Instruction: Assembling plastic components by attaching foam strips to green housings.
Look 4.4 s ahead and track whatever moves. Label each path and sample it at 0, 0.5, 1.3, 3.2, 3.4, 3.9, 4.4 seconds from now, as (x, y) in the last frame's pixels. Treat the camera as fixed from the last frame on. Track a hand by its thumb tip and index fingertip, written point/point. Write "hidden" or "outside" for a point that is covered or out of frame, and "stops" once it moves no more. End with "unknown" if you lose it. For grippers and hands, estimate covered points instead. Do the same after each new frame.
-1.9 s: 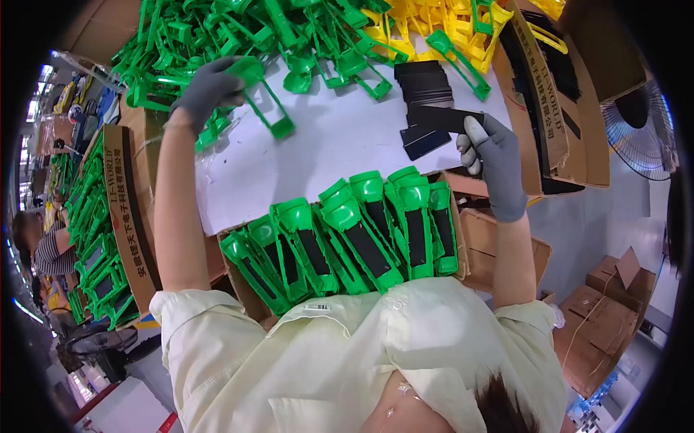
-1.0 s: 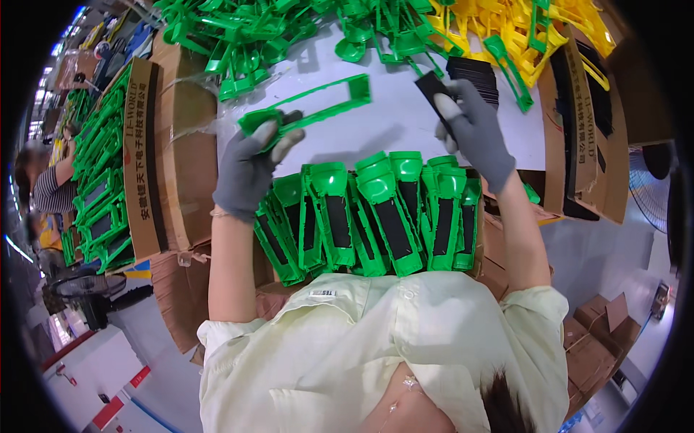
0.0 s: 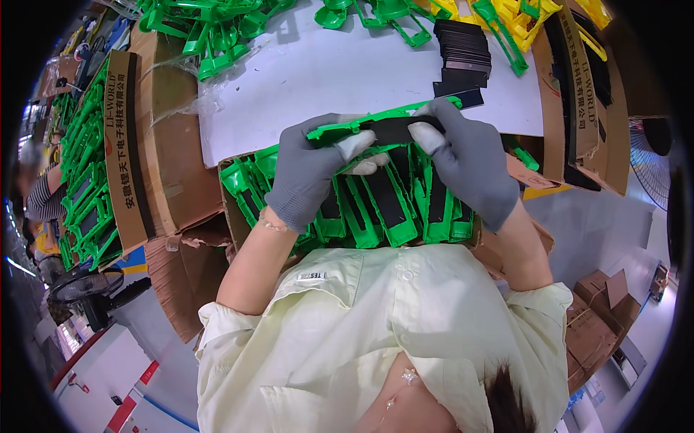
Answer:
green plastic housing: (385, 128) (373, 139) (241, 203) stops
black foam strip: (399, 130) (391, 148) (250, 216) stops
green plastic housing: hidden hidden hidden (367, 101) (386, 103) (396, 120) (400, 133)
black foam strip: hidden hidden hidden (443, 94) (421, 101) (419, 117) (419, 131)
left hand: (365, 136)/(367, 123) (353, 144)/(356, 129) (228, 120)/(218, 95) (344, 118)/(343, 94) (378, 127)/(372, 100) (366, 133)/(371, 116) (366, 139)/(373, 123)
right hand: (416, 133)/(425, 115) (427, 149)/(426, 130) (491, 112)/(492, 97) (482, 91)/(460, 83) (458, 96)/(433, 97) (452, 107)/(444, 99) (449, 125)/(440, 113)

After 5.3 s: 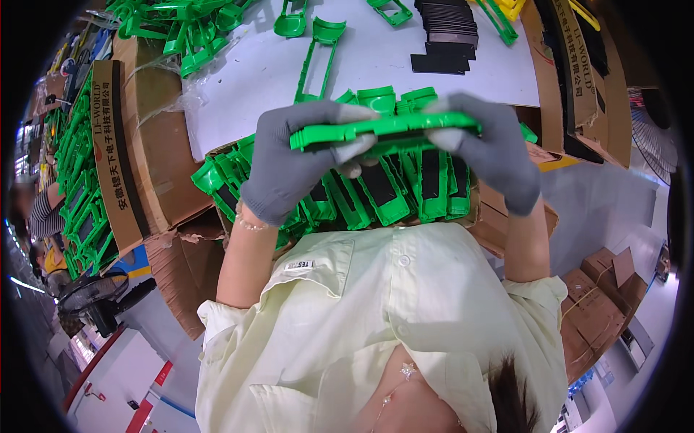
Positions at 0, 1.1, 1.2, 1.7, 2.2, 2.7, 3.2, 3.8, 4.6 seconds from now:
green plastic housing: (385, 132) (476, 190) (490, 178) (478, 164) (474, 169) stops
black foam strip: (401, 137) (473, 198) (489, 186) (478, 172) (473, 176) stops
green plastic housing: (319, 62) (319, 62) (319, 62) (319, 62) (313, 69) (308, 41) (395, 106) (400, 124) (500, 157)
black foam strip: hidden (448, 67) (448, 67) (448, 67) (440, 65) (445, 63) (426, 105) (429, 122) (504, 167)
left hand: (364, 139)/(369, 117) (452, 172)/(448, 163) (459, 159)/(457, 139) (432, 134)/(439, 96) (312, 45)/(339, 18) (270, 42)/(274, 31) (355, 114)/(363, 93) (385, 130)/(384, 108) (465, 156)/(475, 105)
right hand: (431, 129)/(440, 100) (467, 209)/(466, 212) (480, 209)/(471, 209) (471, 192)/(482, 169) (451, 76)/(448, 57) (447, 61)/(450, 44) (451, 103)/(449, 87) (450, 114)/(457, 100) (499, 196)/(497, 190)

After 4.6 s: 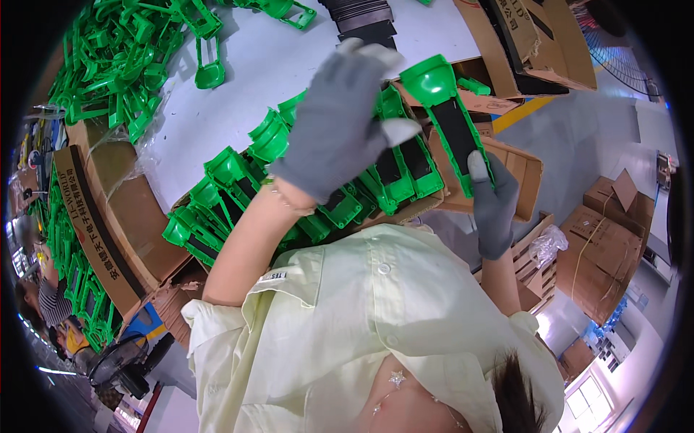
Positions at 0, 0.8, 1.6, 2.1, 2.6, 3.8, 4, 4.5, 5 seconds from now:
green plastic housing: (451, 122) (398, 162) stops
black foam strip: (458, 132) (400, 168) stops
green plastic housing: hidden hidden (221, 65) (309, 108) (321, 117) (223, 230) (248, 254) stops
black foam strip: hidden (369, 49) (372, 42) (327, 103) (338, 109) (237, 226) (251, 239) stops
green plastic housing: hidden hidden hidden hidden hidden hidden hidden (163, 74) (218, 120)
black foam strip: hidden hidden hidden hidden hidden hidden (363, 35) (365, 37) (330, 34)
left hand: (405, 135)/(398, 79) (257, 2)/outside (191, 102)/(194, 83) (268, 126)/(277, 105) (294, 131)/(299, 110) (202, 203)/(189, 170) (191, 129)/(179, 116) (163, 87)/(154, 88) (188, 144)/(199, 126)
right hand: (462, 163)/(460, 158) (414, 75)/(412, 47) (394, 53)/(394, 41) (354, 89)/(359, 82) (362, 99)/(370, 89) (384, 140)/(382, 109) (408, 98)/(405, 82) (383, 38)/(381, 27) (363, 46)/(347, 38)

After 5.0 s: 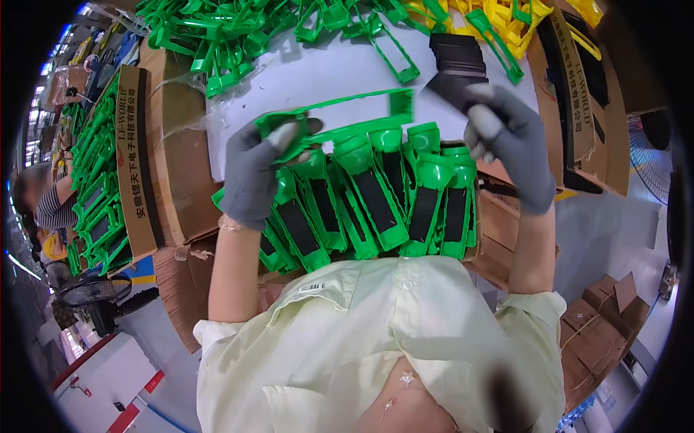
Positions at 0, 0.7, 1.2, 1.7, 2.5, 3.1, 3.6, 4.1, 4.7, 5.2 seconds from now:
green plastic housing: (266, 245) (266, 245) (266, 245) (266, 245) (266, 245) (266, 245) (266, 245) (266, 245) (266, 245) (235, 260)
black foam strip: (267, 246) (267, 246) (267, 246) (267, 246) (267, 246) (267, 246) (267, 246) (267, 246) (267, 246) (234, 272)
green plastic housing: (457, 208) (457, 208) (457, 208) (457, 208) (457, 208) (457, 208) (457, 208) (457, 208) (457, 208) (494, 211)
black foam strip: (455, 215) (455, 215) (455, 215) (455, 215) (455, 215) (455, 215) (455, 215) (455, 215) (455, 215) (498, 215)
green plastic housing: (297, 221) (297, 221) (297, 221) (297, 221) (297, 221) (297, 221) (297, 221) (297, 221) (297, 221) (306, 256)
black foam strip: (298, 227) (298, 227) (298, 227) (298, 227) (298, 227) (298, 227) (298, 227) (298, 227) (298, 227) (312, 261)
green plastic housing: (336, 119) (397, 161) (404, 167) (387, 192) (366, 206) (364, 241) (364, 241) (364, 241) (364, 241) (397, 236)
black foam strip: (455, 94) (406, 160) (415, 166) (399, 200) (367, 212) (365, 244) (365, 244) (365, 244) (365, 244) (401, 239)
cardboard tray of green housings: (352, 211) (352, 211) (352, 211) (352, 211) (352, 211) (352, 211) (352, 211) (352, 211) (371, 201) (362, 183)
left hand: (291, 124)/(301, 113) (355, 155)/(365, 137) (373, 162)/(380, 146) (367, 194)/(374, 175) (355, 166)/(337, 121) (377, 181)/(355, 122) (354, 183)/(333, 152) (210, 211)/(194, 196) (239, 224)/(269, 204) (221, 276)/(242, 244)
right hand: (471, 112)/(457, 98) (428, 159)/(436, 153) (428, 161)/(440, 152) (431, 202)/(441, 179) (459, 193)/(477, 162) (417, 204)/(452, 151) (397, 163)/(398, 121) (496, 177)/(498, 150) (502, 189)/(488, 161) (546, 179)/(536, 146)

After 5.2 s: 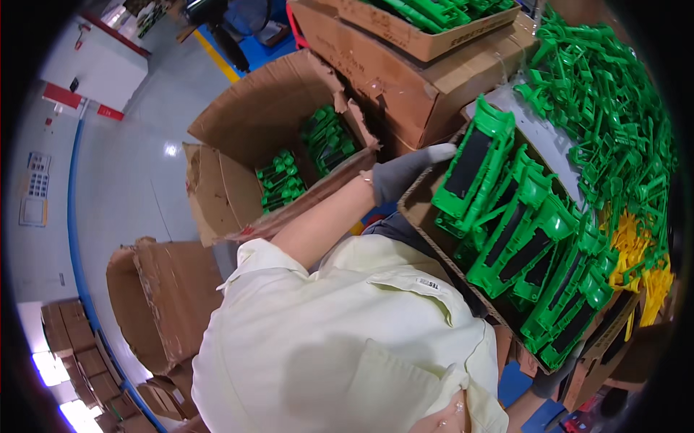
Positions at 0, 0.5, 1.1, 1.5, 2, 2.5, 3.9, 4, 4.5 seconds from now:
green plastic housing: (472, 160) (312, 108) (245, 79) (250, 83) hidden hidden hidden hidden hidden
black foam strip: (468, 163) (309, 107) hidden hidden hidden hidden hidden hidden hidden
green plastic housing: (575, 323) (534, 227) (451, 162) (406, 175) (351, 202) (315, 165) hidden hidden hidden
black foam strip: (573, 327) (532, 231) (447, 166) (401, 182) (347, 177) (308, 174) hidden hidden hidden
green plastic housing: (510, 227) (381, 148) (289, 102) (282, 114) (255, 129) (260, 93) hidden hidden hidden
black foam strip: (505, 234) (378, 154) (285, 110) (277, 122) (253, 138) (255, 99) hidden hidden hidden
green plastic housing: (567, 279) (487, 172) (372, 108) (343, 122) (299, 148) (282, 121) hidden hidden hidden
black foam strip: (566, 283) (486, 177) (370, 114) (340, 130) (294, 156) (277, 124) hidden hidden hidden
cardboard tray of green housings: (520, 238) (424, 162) (368, 125) (368, 143) (329, 157) (298, 131) (290, 181) (290, 181) (276, 159)
left hand: (452, 147)/(473, 161) (250, 164)/(295, 129) (334, 179)/(333, 151) (298, 190)/(304, 168) (258, 201)/(266, 200) (239, 142)/(256, 139) (232, 208)/(228, 210) stops
right hand: (572, 348)/(578, 330) (546, 234)/(531, 212) (471, 176)/(447, 162) (497, 141)/(462, 141) (418, 125)/(386, 113) (361, 118)/(340, 108) (320, 195)/(317, 176) (324, 196)/(323, 178) (287, 158)/(287, 152)

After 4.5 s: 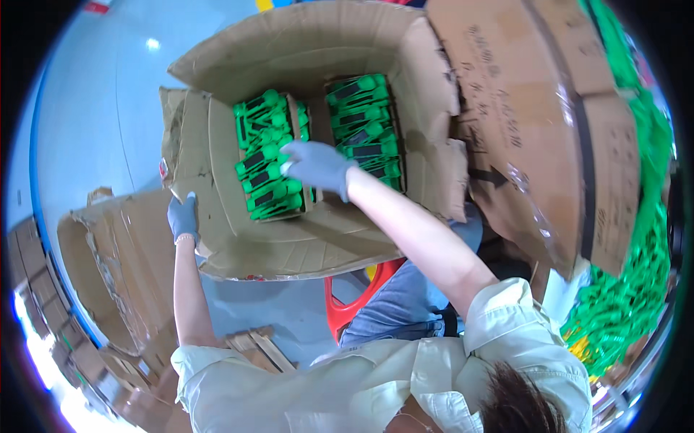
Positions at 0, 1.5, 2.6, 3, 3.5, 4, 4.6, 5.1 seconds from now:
empty cardboard tray: hidden (382, 380) (452, 430) (485, 379) (457, 341) stops
bunch of green plastic housings: (623, 287) (623, 287) (623, 287) (623, 287) (623, 287) (623, 304) (622, 305) (619, 280)
left hand: (191, 193)/(184, 189) (488, 401)/(503, 405) (501, 425)/(553, 380) (525, 351)/(551, 315) (611, 302)/(627, 269) (621, 281)/(646, 277) (621, 273)/(633, 282) (608, 266)/(625, 271)
right hand: (285, 170)/(286, 153) (342, 418)/(349, 419) outside outside (563, 405)/(572, 410) (603, 374)/(614, 386) (616, 367)/(624, 373) (626, 328)/(641, 319)

